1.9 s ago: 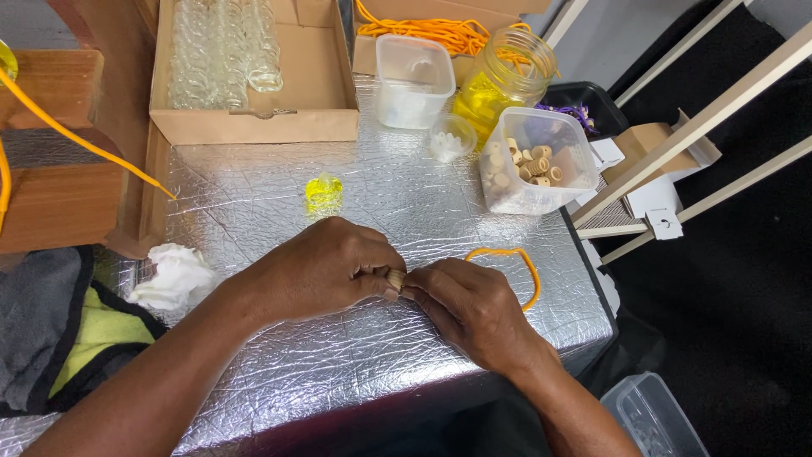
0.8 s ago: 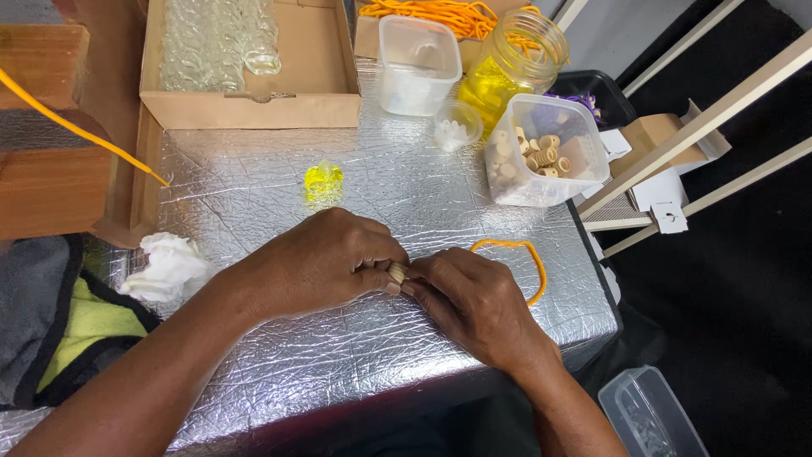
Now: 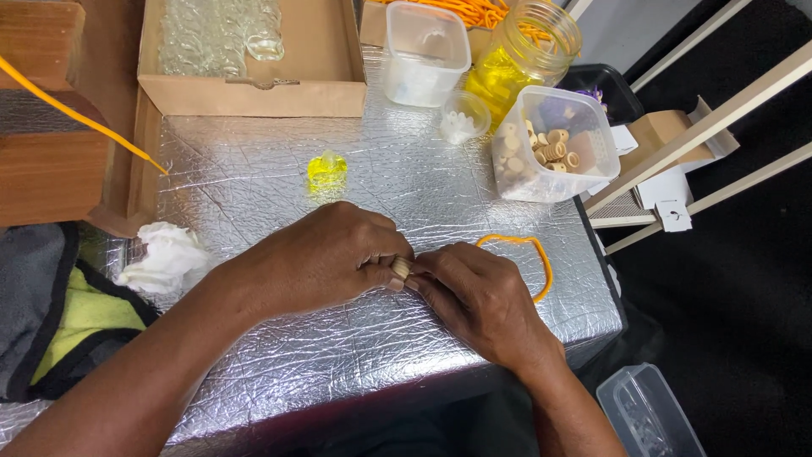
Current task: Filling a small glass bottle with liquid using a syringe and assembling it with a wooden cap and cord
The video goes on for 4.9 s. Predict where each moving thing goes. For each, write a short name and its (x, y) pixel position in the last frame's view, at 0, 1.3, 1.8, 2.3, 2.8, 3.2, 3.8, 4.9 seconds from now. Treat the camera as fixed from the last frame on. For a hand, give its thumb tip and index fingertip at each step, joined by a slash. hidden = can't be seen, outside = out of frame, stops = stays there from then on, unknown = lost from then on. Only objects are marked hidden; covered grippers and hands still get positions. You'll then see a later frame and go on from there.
small ribbed wooden cap: (401, 268) (400, 269) (400, 271) (399, 269) (405, 263) (411, 256) (417, 254) (430, 248)
orange cord: (537, 242) (529, 239) (517, 239) (522, 239) (531, 240) stops
left hand: (404, 272)/(393, 280) (400, 285)/(384, 289) (391, 293)/(383, 288) (391, 295)/(386, 284) (395, 269)/(401, 274) (400, 259)/(413, 259) (417, 257)/(421, 261) (427, 255)/(430, 244)
right hand: (413, 275)/(406, 269) (412, 282)/(412, 268) (413, 280)/(413, 270) (412, 281)/(410, 270) (421, 274)/(419, 265) (427, 270)/(427, 265) (428, 271)/(427, 253) (438, 267)/(448, 246)

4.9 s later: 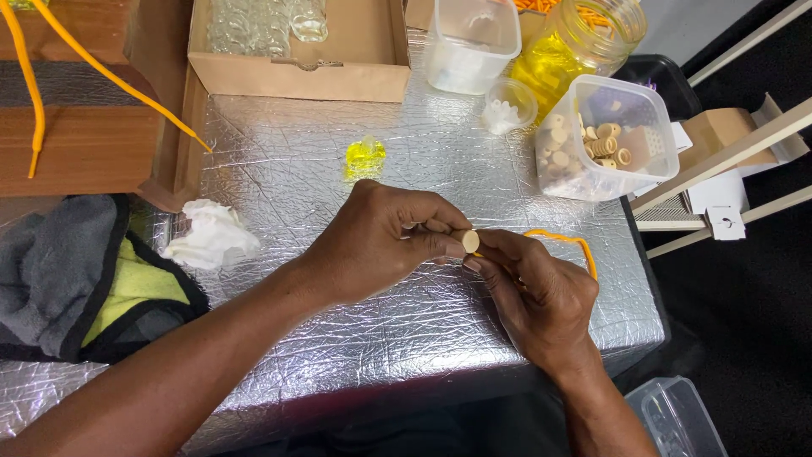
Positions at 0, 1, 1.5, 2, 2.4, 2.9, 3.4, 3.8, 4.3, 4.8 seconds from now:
small ribbed wooden cap: (468, 241) (465, 239) (470, 256) (474, 247) (473, 250) (516, 244) (644, 190) (729, 145) (496, 142) (390, 125)
orange cord: (581, 241) (573, 242) (561, 241) (560, 241) (558, 239) (489, 221) (573, 173) (633, 136) (462, 141) (385, 160)
left hand: (465, 249)/(469, 237) (464, 253)/(463, 241) (472, 271)/(472, 255) (447, 244)/(477, 234) (463, 245)/(461, 248) (416, 205)/(419, 203) (386, 178)/(392, 177) (375, 176)/(379, 177) (429, 182)/(417, 128) (394, 139)/(399, 112)
right hand: (474, 262)/(486, 240) (481, 257)/(486, 245) (487, 261)/(486, 257) (478, 257)/(484, 242) (469, 263)/(475, 243) (507, 244)/(518, 241) (640, 188)/(640, 193) (739, 141)/(732, 139) (484, 154)/(498, 141) (405, 146)/(399, 121)

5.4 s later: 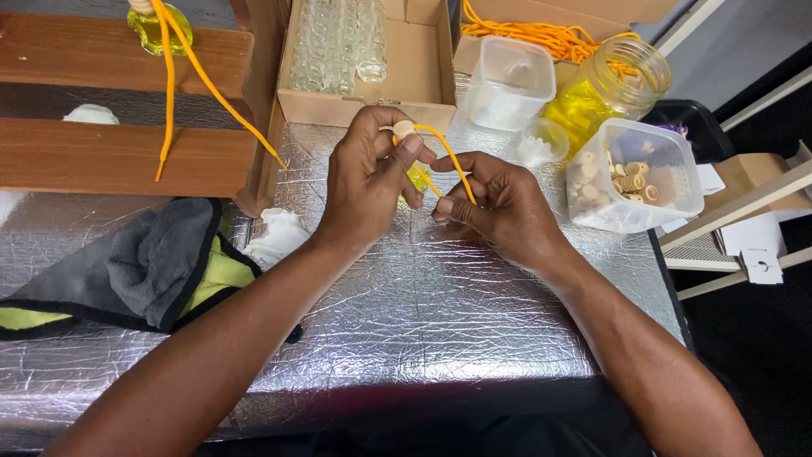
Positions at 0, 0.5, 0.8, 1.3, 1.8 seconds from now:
small ribbed wooden cap: (403, 129) (392, 129) (391, 123) (384, 121) (376, 121)
orange cord: (440, 137) (431, 129) (422, 126) (412, 137) (406, 136)
left hand: (414, 137)/(411, 126) (409, 133)/(394, 127) (411, 128)/(393, 125) (401, 125)/(387, 123) (392, 125)/(379, 121)
right hand: (435, 208)/(430, 171) (451, 205)/(438, 187) (466, 184)/(449, 189) (462, 197)/(466, 217) (464, 204)/(456, 213)

